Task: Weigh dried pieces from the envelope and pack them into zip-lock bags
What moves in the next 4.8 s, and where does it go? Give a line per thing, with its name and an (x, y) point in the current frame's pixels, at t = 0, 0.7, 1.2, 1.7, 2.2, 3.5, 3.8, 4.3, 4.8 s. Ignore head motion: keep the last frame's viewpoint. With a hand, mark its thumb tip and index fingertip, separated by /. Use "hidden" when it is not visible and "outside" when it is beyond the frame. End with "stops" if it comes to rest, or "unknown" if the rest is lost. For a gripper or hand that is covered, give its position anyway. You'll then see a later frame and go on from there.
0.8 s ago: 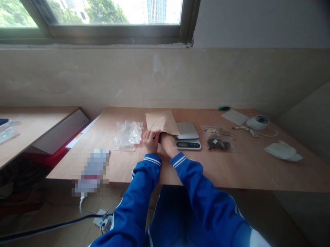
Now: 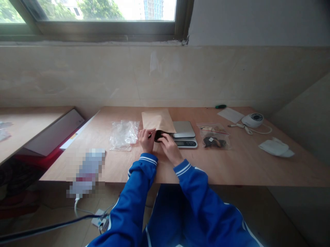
right hand: (162, 142)/(157, 139) (182, 129)/(182, 121) (163, 143)/(157, 136) (155, 141)/(154, 135) (167, 143)/(158, 144) (175, 138)/(167, 135) (162, 143)/(156, 135) (180, 145)/(178, 137) (179, 133)/(176, 132)

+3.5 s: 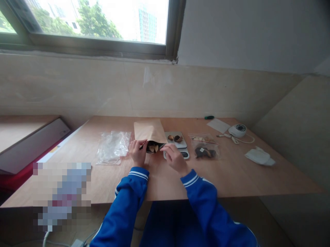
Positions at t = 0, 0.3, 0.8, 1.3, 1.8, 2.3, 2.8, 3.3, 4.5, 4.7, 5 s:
right hand: (167, 150)/(159, 147) (154, 154)/(148, 146) (172, 157)/(170, 149) (171, 144)/(169, 143) (148, 156)/(146, 150) (178, 147)/(174, 145) (175, 146)/(172, 141) (150, 150)/(147, 146) (184, 142)/(184, 140) (185, 143)/(185, 140) (192, 154)/(187, 154)

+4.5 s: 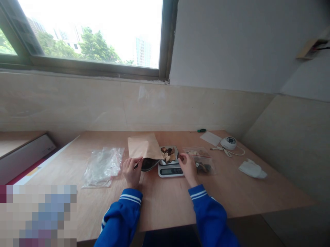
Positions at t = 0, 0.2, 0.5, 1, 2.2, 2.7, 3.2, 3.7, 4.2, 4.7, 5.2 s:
clear zip-lock bag: hidden hidden hidden hidden hidden hidden hidden hidden (106, 162) (106, 163) (152, 154)
left hand: (141, 159)/(141, 159) (141, 159)/(140, 160) (141, 159)/(140, 160) (141, 160)/(140, 160) (140, 160)/(140, 160) (140, 160)/(139, 160) (138, 159)/(137, 159) (131, 159)/(132, 158) (116, 164)/(112, 158) (114, 160)/(112, 162) (144, 169)/(143, 161)
right hand: (179, 158)/(179, 156) (180, 159)/(180, 155) (188, 170)/(183, 170) (190, 172)/(185, 173) (149, 164)/(145, 165) (148, 171)/(144, 170) (164, 166)/(165, 162) (179, 168)/(175, 166) (193, 173)/(188, 173) (192, 174)/(187, 175) (144, 173)/(145, 162)

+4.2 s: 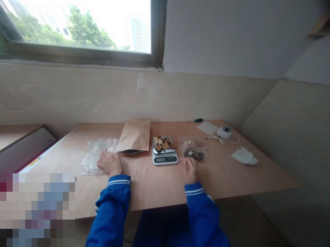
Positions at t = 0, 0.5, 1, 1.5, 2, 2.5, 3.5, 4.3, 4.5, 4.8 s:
bunch of dried pieces: (164, 144) (164, 144) (164, 144) (164, 144) (164, 144) (163, 144) (159, 145) (160, 143) stops
clear zip-lock bag: (102, 152) (102, 153) (144, 144) (142, 143) (143, 149) stops
left hand: (112, 154)/(108, 148) (110, 150)/(108, 152) (137, 157)/(136, 151) (142, 156)/(142, 148) (138, 155)/(140, 155) (135, 155)/(133, 155) (140, 154)/(138, 154) (138, 153)/(137, 154) stops
right hand: (185, 161)/(181, 161) (185, 162)/(180, 163) (136, 161)/(137, 152) (144, 153)/(141, 152) (149, 151)/(151, 155) (166, 143)/(171, 142) (159, 141)/(156, 138) (159, 144)/(160, 140) (155, 143)/(156, 135) (159, 146)/(160, 138)

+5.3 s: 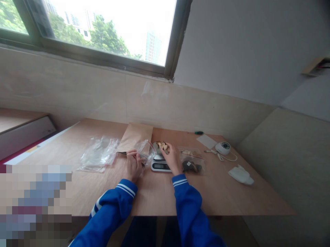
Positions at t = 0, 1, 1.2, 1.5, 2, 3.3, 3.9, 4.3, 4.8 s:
bunch of dried pieces: (162, 148) (140, 158) (139, 157) (140, 157) (148, 160) (156, 171) stops
clear zip-lock bag: (144, 153) (142, 152) (142, 152) (141, 152) (146, 155) (155, 166) stops
left hand: (138, 155)/(137, 155) (132, 155)/(131, 155) (132, 154)/(131, 155) (131, 154)/(130, 155) (139, 157)/(139, 155) (146, 155)/(144, 156) stops
right hand: (162, 149)/(165, 143) (159, 146)/(156, 145) (159, 141)/(158, 139) (150, 144)/(152, 139) (156, 154)/(157, 147) (172, 161)/(170, 162) (176, 161)/(173, 161) stops

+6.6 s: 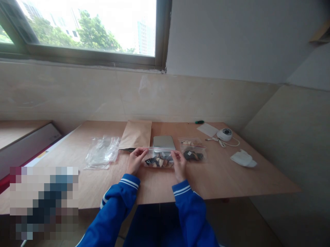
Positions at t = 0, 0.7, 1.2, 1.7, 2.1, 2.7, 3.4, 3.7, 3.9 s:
left hand: (148, 151)/(147, 151) (150, 152)/(151, 151) (149, 152)/(148, 153) (152, 154)/(153, 153) (152, 154)/(151, 155) (152, 155)/(154, 153) (153, 156)/(153, 155) stops
right hand: (173, 152)/(171, 152) (168, 154)/(167, 153) (168, 154)/(167, 154) (165, 156)/(164, 156) (166, 156)/(165, 158) (166, 155)/(165, 157) (164, 157)/(163, 157) stops

